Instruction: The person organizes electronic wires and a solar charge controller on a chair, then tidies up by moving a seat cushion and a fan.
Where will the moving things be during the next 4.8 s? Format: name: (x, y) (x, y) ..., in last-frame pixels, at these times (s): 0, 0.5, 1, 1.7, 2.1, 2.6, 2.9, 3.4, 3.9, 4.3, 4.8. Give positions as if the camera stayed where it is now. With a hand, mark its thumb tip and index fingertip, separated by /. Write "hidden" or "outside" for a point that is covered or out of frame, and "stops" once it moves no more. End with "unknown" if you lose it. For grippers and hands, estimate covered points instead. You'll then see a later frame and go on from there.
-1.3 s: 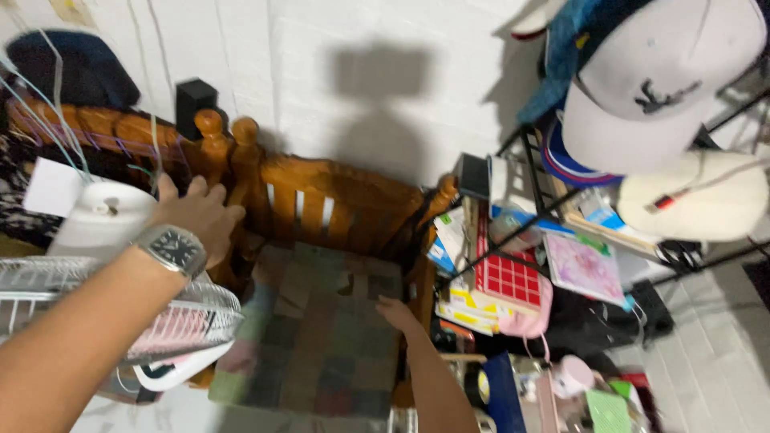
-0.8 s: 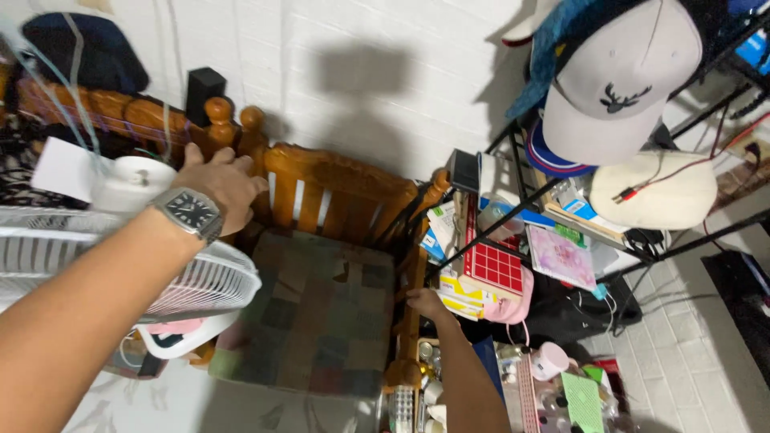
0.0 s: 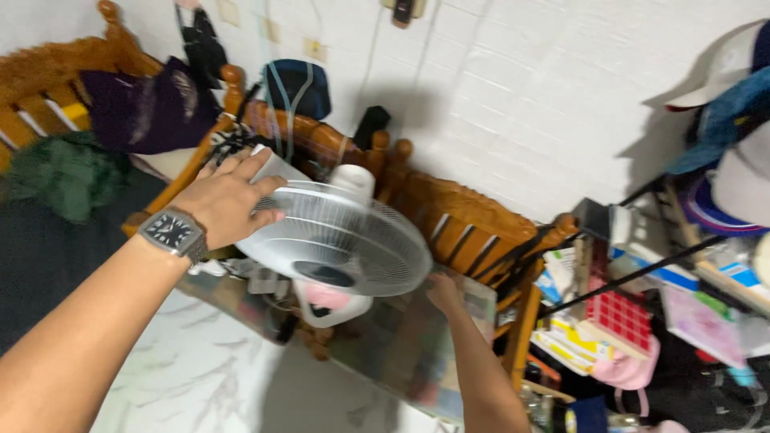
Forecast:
white electric desk fan: (334, 244) (334, 244) (334, 244) (334, 244) (334, 244) (334, 244) (334, 244) (338, 291) (301, 301) (284, 315) (182, 366)
small pink cloth: (326, 296) (326, 296) (326, 296) (326, 296) (326, 296) (326, 296) (326, 296) (326, 296) (326, 296) (309, 347) (237, 387)
left hand: (278, 217)/(280, 183) (65, 244)/(77, 200) (56, 245)/(75, 211) (110, 200)/(138, 180) (144, 199)/(175, 181) (125, 201)/(157, 183) (117, 215)/(151, 201) (128, 242)/(156, 224) (186, 295)/(224, 253) (166, 332)/(186, 325) (203, 372)/(227, 362)
right hand: (433, 289)/(424, 275) (332, 324)/(330, 302) (274, 303)/(267, 280) (399, 347)/(407, 345) (373, 206)/(393, 187) (341, 219)/(352, 207) (339, 227)/(355, 221) (365, 258)/(373, 259) (343, 278)/(349, 274) (297, 287)/(308, 285) (160, 328)/(181, 331)

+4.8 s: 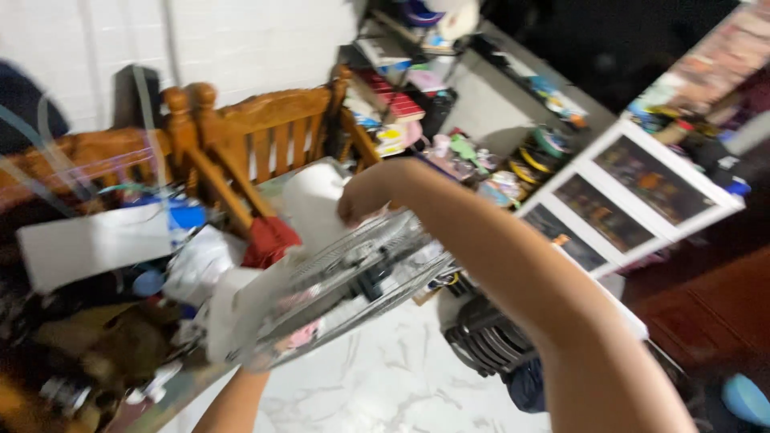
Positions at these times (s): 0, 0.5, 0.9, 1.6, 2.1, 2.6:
white electric desk fan: (337, 279) (345, 312) (379, 352) (342, 334) (344, 309) (343, 306)
small pink cloth: (301, 334) (233, 323) (162, 310) (166, 300) (186, 270) (208, 306)
left hand: (318, 304)/(322, 285) (212, 322)/(211, 321) (134, 313)/(128, 312) (146, 291)/(144, 291) (171, 265)/(171, 261) (204, 275)/(204, 275)
right hand: (355, 227)/(353, 229) (367, 269)/(359, 274) (390, 312)/(387, 314) (350, 309)/(350, 310) (354, 289)/(354, 289) (351, 278)/(350, 277)

